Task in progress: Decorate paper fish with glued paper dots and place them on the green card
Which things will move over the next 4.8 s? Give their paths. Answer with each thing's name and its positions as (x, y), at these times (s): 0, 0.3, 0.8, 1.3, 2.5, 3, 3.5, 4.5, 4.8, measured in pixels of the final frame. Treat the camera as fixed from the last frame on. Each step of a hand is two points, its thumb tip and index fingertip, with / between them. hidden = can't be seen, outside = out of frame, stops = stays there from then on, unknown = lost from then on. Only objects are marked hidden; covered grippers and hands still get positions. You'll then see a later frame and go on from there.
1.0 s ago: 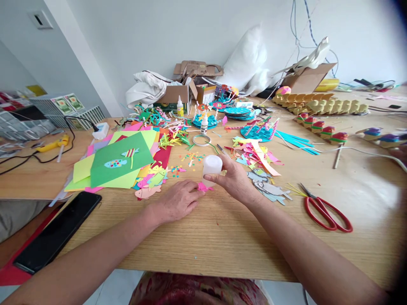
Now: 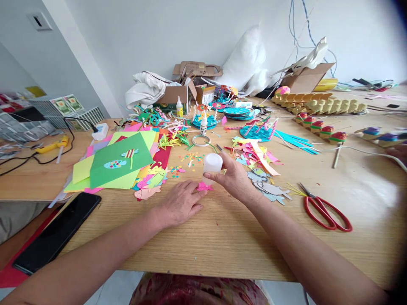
left hand: (200, 206)/(208, 193) (201, 206)/(208, 193) (201, 206)/(208, 193) (201, 207)/(208, 193) (200, 207)/(207, 194) (200, 206)/(208, 193) (195, 201)/(202, 194) (187, 198)/(205, 194) (187, 198)/(205, 194)

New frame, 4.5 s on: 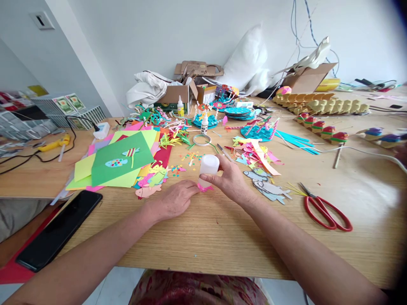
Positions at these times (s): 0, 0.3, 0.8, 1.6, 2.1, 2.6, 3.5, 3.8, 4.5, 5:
left hand: (187, 196)/(205, 192) (187, 197)/(205, 193) (189, 197)/(207, 192) (196, 199)/(206, 194) stops

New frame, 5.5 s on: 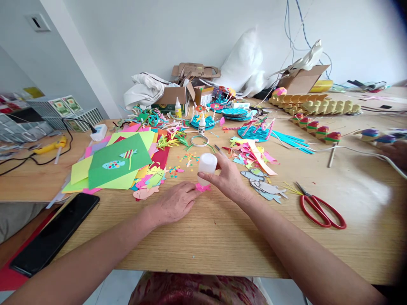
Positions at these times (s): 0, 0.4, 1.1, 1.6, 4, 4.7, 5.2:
white plastic glue bottle: (207, 168) (225, 155) (228, 153) (213, 147) (224, 131) stops
left hand: (193, 200)/(206, 193) (194, 199)/(208, 191) (202, 183)/(204, 165) (218, 155)/(213, 147) (122, 151)/(132, 134) (175, 155)/(181, 156) (175, 155)/(180, 156)
right hand: (199, 173)/(207, 166) (225, 151)/(226, 148) (235, 148)/(234, 148) (222, 155)/(219, 151) (203, 158)/(200, 159) (193, 156)/(189, 157) (189, 155)/(185, 156)

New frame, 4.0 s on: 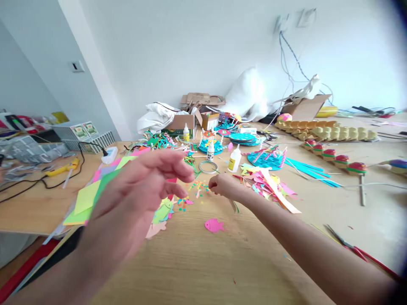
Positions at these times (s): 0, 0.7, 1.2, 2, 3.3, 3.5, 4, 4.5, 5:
left hand: (137, 199)/(149, 179) (185, 184)/(191, 185) (185, 184)/(190, 185) (200, 182)/(201, 183) (216, 189)/(211, 188) (215, 188)/(211, 186) (211, 193)/(210, 194) (221, 194)/(225, 193) (227, 196)/(225, 194)
right hand: (214, 189)/(211, 189) (203, 185)/(199, 185) (198, 184)/(195, 184) (201, 180)/(203, 184) (216, 179)/(217, 182) (219, 179)/(221, 183) (228, 174)/(234, 185) (231, 174)/(236, 188) (230, 175)/(231, 188)

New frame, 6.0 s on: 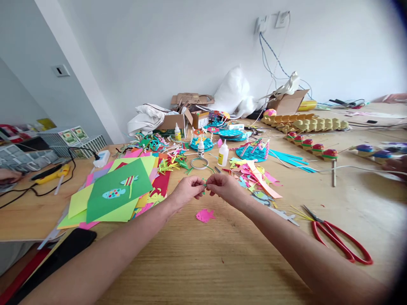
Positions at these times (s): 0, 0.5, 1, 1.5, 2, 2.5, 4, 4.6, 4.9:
small green paper dot: (205, 186) (206, 188) (207, 200) (204, 204) stops
left hand: (207, 188)/(206, 188) (204, 190)/(203, 188) (193, 212)/(198, 213) (206, 207)/(204, 208) (206, 207)/(202, 208) (207, 208)/(204, 209) (204, 211)/(204, 213) (204, 211)/(204, 213) (193, 212)/(196, 216)
right hand: (208, 187)/(207, 188) (209, 189)/(208, 191) (208, 201)/(211, 204) (203, 203)/(209, 209) (207, 203)/(210, 207) (212, 203)/(209, 206) (210, 208)/(210, 212) (210, 207)/(208, 212) (210, 205)/(208, 208)

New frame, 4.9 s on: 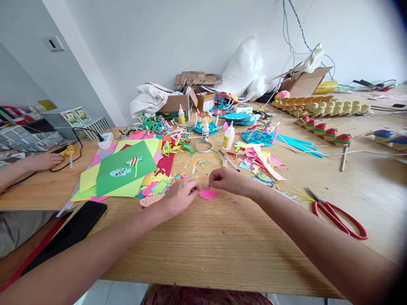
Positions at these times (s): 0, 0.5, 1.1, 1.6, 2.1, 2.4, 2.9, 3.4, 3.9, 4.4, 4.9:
left hand: (196, 190)/(199, 194) (197, 202)/(205, 198) stops

